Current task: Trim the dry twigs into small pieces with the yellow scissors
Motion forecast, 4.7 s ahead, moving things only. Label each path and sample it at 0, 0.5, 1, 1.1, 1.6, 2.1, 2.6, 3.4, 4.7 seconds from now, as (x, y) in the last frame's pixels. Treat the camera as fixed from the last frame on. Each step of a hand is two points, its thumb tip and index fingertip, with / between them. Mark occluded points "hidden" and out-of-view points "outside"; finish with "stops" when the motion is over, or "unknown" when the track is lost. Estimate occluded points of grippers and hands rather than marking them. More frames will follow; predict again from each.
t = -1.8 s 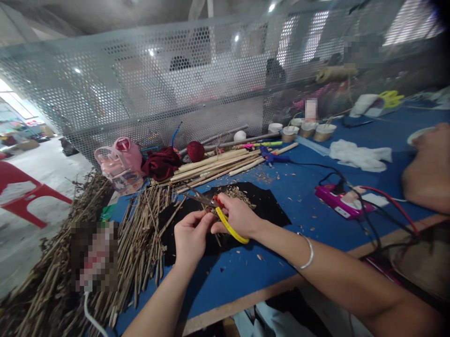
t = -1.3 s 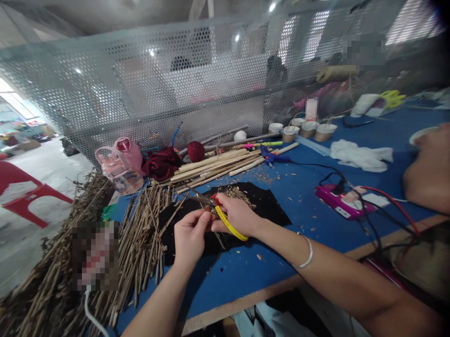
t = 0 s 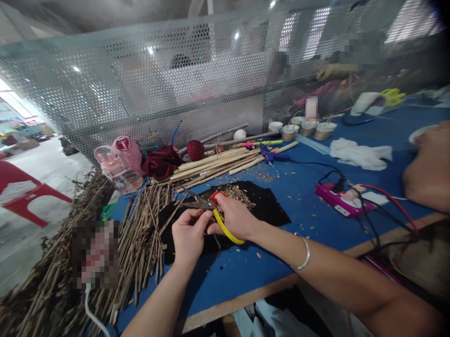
left hand: (212, 212)/(206, 215) (207, 211)/(206, 213) (207, 210)/(210, 213) (208, 210)/(211, 214) (206, 209)/(206, 214) (208, 211)/(204, 213) (210, 212)/(209, 209) (209, 208)/(210, 208) (213, 214)/(217, 207)
right hand: (205, 231)/(214, 208) (206, 228)/(217, 214) (208, 234)/(216, 211) (208, 234)/(216, 212) (206, 229)/(217, 212) (206, 229)/(214, 209) (208, 229)/(216, 208) (209, 216)/(221, 203) (210, 224)/(217, 206)

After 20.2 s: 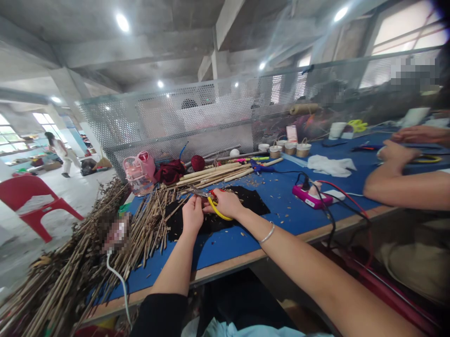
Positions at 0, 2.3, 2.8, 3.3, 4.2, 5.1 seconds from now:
yellow and red handled scissors: (209, 197) (219, 176) (227, 180) (224, 187) (221, 190) (214, 198)
thin dry twig: (202, 199) hidden hidden (196, 182) hidden (211, 203)
right hand: (205, 210)/(214, 198) (211, 183)/(219, 184) (219, 189)/(224, 186) (218, 195)/(222, 191) (216, 202)/(220, 192) (213, 219)/(213, 194)

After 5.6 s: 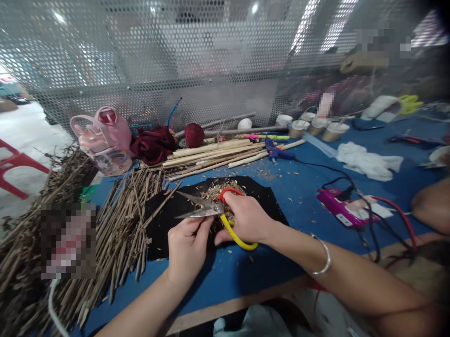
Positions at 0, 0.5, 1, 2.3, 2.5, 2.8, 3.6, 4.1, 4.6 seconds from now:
left hand: (210, 220)/(215, 214) (205, 217)/(211, 214) (208, 220)/(215, 219) (211, 219)/(218, 218) (212, 221)/(218, 220) (211, 220)/(218, 223) (208, 218)/(216, 221) (213, 222)/(221, 225) (211, 222)/(220, 227)
right hand: (213, 240)/(225, 210) (213, 239)/(222, 207) (212, 244)/(220, 209) (211, 236)/(221, 206) (211, 238)/(220, 205) (214, 234)/(225, 208) (217, 225)/(226, 208) (215, 240)/(219, 207) (214, 239)/(226, 213)

